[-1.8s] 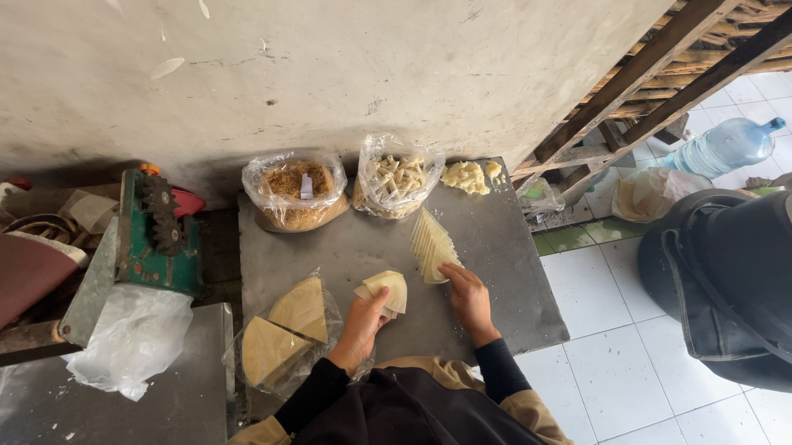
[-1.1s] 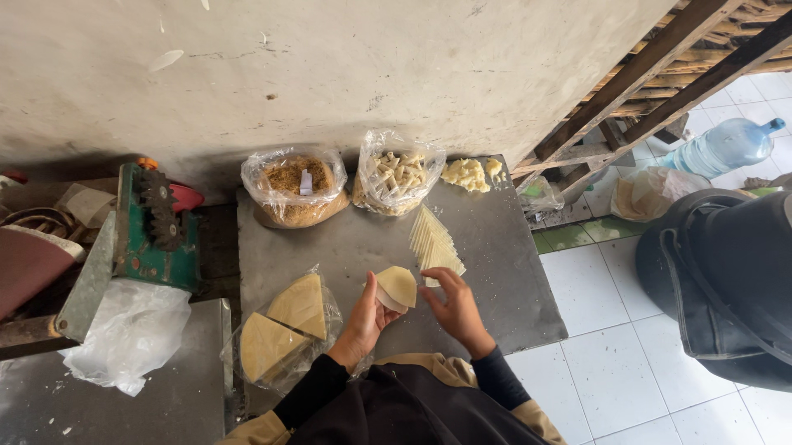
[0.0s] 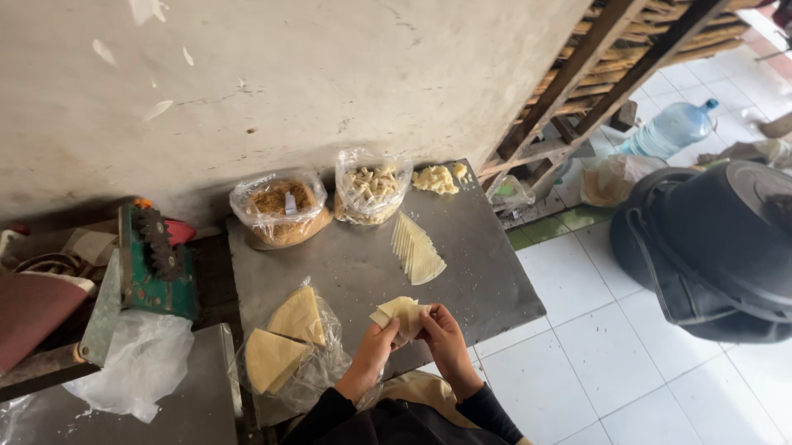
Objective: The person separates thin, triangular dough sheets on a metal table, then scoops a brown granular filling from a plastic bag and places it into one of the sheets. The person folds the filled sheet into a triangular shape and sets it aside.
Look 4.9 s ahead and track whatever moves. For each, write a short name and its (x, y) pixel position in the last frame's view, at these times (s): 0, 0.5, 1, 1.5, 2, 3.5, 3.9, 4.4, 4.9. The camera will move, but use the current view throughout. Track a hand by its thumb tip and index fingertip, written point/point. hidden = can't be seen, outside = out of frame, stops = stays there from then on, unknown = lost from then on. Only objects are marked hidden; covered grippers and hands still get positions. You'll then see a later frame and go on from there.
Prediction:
small stack of triangular dough sheets: (400, 315) (404, 311) (397, 301) (405, 296) (400, 290) (412, 281) (411, 287) (391, 293) (396, 294)
thin triangular dough sheet: hidden (439, 303) (439, 264) (437, 265) (434, 262) (444, 257) (444, 257) hidden hidden
thin triangular dough sheet: hidden hidden hidden hidden hidden hidden (454, 275) (451, 253) (453, 256)
left hand: (395, 318)/(408, 323) (401, 315)/(412, 317) (394, 306)/(398, 297) (403, 301)/(409, 294) (395, 293)/(403, 288) (391, 287)/(416, 284) (423, 290)/(425, 288) (398, 293)/(399, 291) (398, 295)/(402, 290)
right hand: (424, 311)/(417, 313) (445, 302)/(436, 298) (448, 273)/(436, 262) (448, 276)/(436, 266) (445, 258)/(439, 249) (423, 299)/(421, 283) (448, 275)/(433, 275) (452, 254)/(450, 249) (451, 276)/(442, 270)

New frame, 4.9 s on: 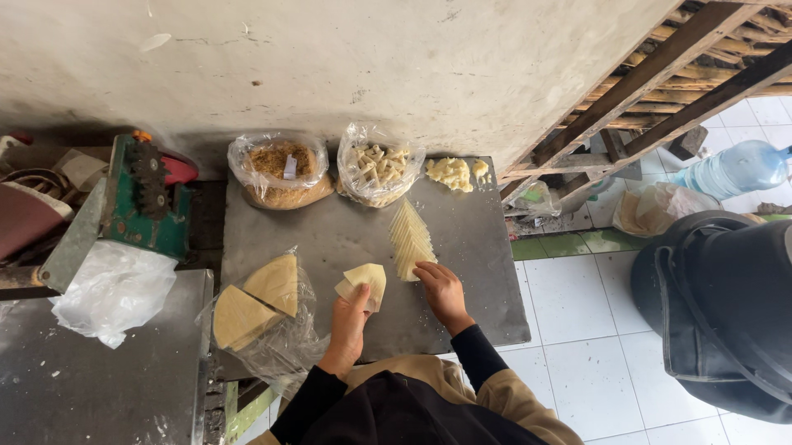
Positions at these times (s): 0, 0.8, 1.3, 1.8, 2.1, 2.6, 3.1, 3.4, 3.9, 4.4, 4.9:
small stack of triangular dough sheets: (364, 283) (371, 285) (380, 285) (376, 280) (377, 280) (376, 276) (378, 275) (373, 276) (371, 274) (368, 277) (368, 289)
left hand: (364, 285)/(372, 281) (355, 281)/(377, 282) (370, 282)/(388, 288) (360, 276)/(385, 279) (364, 277)/(388, 280) (372, 279)/(391, 279) (360, 276)/(387, 278) (362, 277)/(383, 276) (372, 286)/(385, 282) (378, 286)/(385, 279) (382, 289)/(372, 293)
right hand: (426, 277)/(417, 270) (410, 282)/(412, 268) (402, 273)/(397, 269) (388, 287)/(386, 284) (392, 286)/(390, 283) (385, 292)/(386, 276) (391, 282)/(392, 274) (388, 286)/(386, 280) (384, 291)/(385, 283) stops

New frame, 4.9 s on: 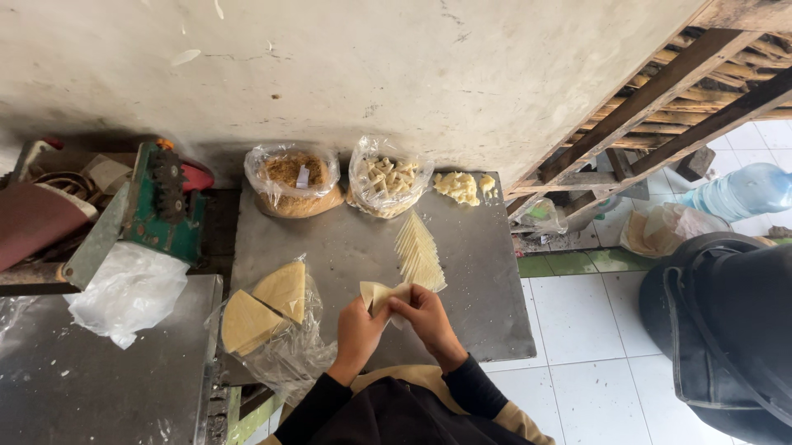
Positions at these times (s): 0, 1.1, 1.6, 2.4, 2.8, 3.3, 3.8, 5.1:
thin triangular dough sheet: (400, 300) (425, 278) (429, 272) (429, 272) (429, 272) (429, 272) (429, 272) hidden
left hand: (391, 299)/(381, 302) (368, 290)/(381, 287) (369, 283)/(394, 291) (389, 289)/(397, 293) (391, 291)/(398, 293) (393, 294)/(399, 291) (397, 298)/(393, 296) (371, 290)/(375, 285)
right hand: (395, 299)/(392, 297) (423, 294)/(419, 286) (392, 296)/(393, 287) (401, 295)/(399, 294) (399, 295)/(400, 293) (401, 293)/(400, 293) (394, 299)/(400, 286) (425, 299)/(420, 291)

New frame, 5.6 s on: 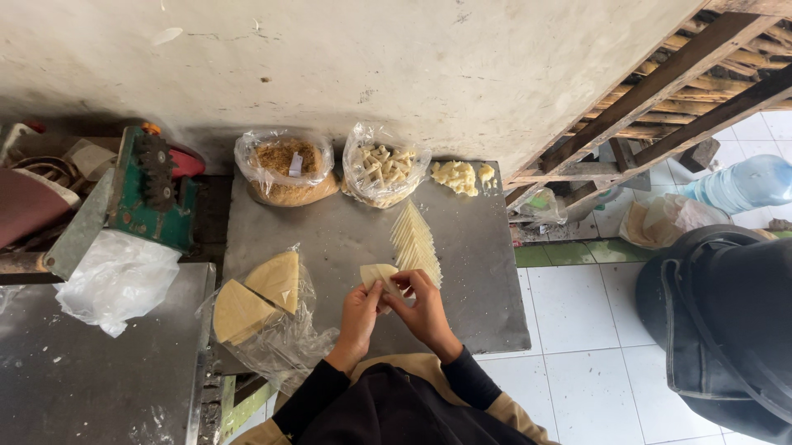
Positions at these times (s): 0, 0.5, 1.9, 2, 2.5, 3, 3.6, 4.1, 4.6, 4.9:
small stack of triangular dough sheets: (379, 278) (370, 277) (370, 278) (373, 279) (371, 277) (367, 284) (369, 283) (398, 292) (424, 298) (425, 302)
left hand: (377, 283)/(389, 285) (364, 278)/(376, 280) (362, 277)/(375, 275) (366, 278)/(379, 277) (373, 282)/(376, 281) (369, 279)/(370, 276) (370, 279)/(372, 278) (385, 287)/(395, 290) (414, 309)/(407, 299) (420, 319)/(411, 299)
right hand: (387, 296)/(395, 277) (430, 265)/(426, 261) (415, 302)/(417, 290) (410, 300)/(417, 282) (437, 270)/(434, 265) (427, 298)/(418, 290) (427, 301)/(418, 293) (427, 293)/(418, 291) (431, 296)/(436, 288) (432, 300)/(438, 290)

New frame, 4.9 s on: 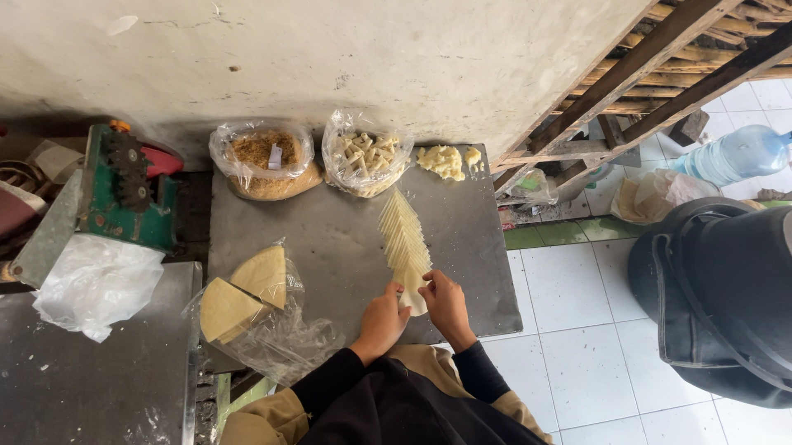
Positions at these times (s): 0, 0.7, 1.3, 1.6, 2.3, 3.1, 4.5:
left hand: (410, 309)/(400, 289) (404, 307)/(386, 283) (362, 305)/(345, 287) (373, 299)/(358, 279) (418, 283)/(389, 247) (425, 287)/(390, 233) (425, 285)/(386, 232)
right hand: (421, 289)/(427, 279) (465, 249)/(459, 227) (499, 187)/(481, 163) (500, 184)/(481, 170) (493, 178)/(473, 164) (441, 276)/(416, 268) (432, 262)/(407, 258)

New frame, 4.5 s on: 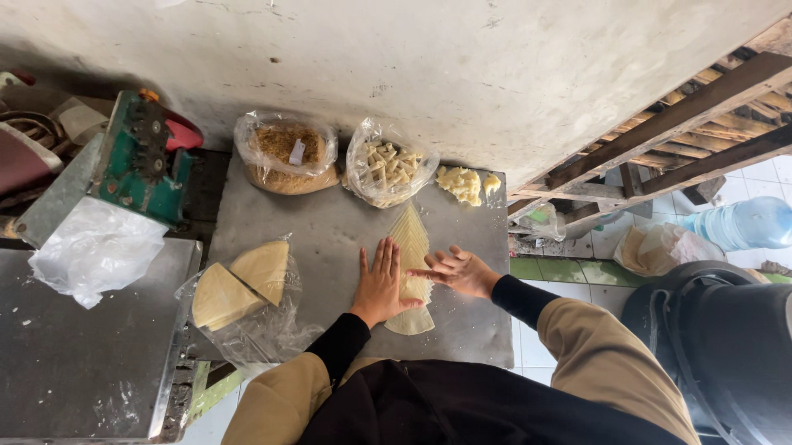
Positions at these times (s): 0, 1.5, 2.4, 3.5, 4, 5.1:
right hand: (432, 282)/(408, 275) (429, 258)/(405, 242) (503, 210)/(489, 183) (440, 239)/(416, 224) (439, 232)/(405, 220) (438, 237)/(418, 213)

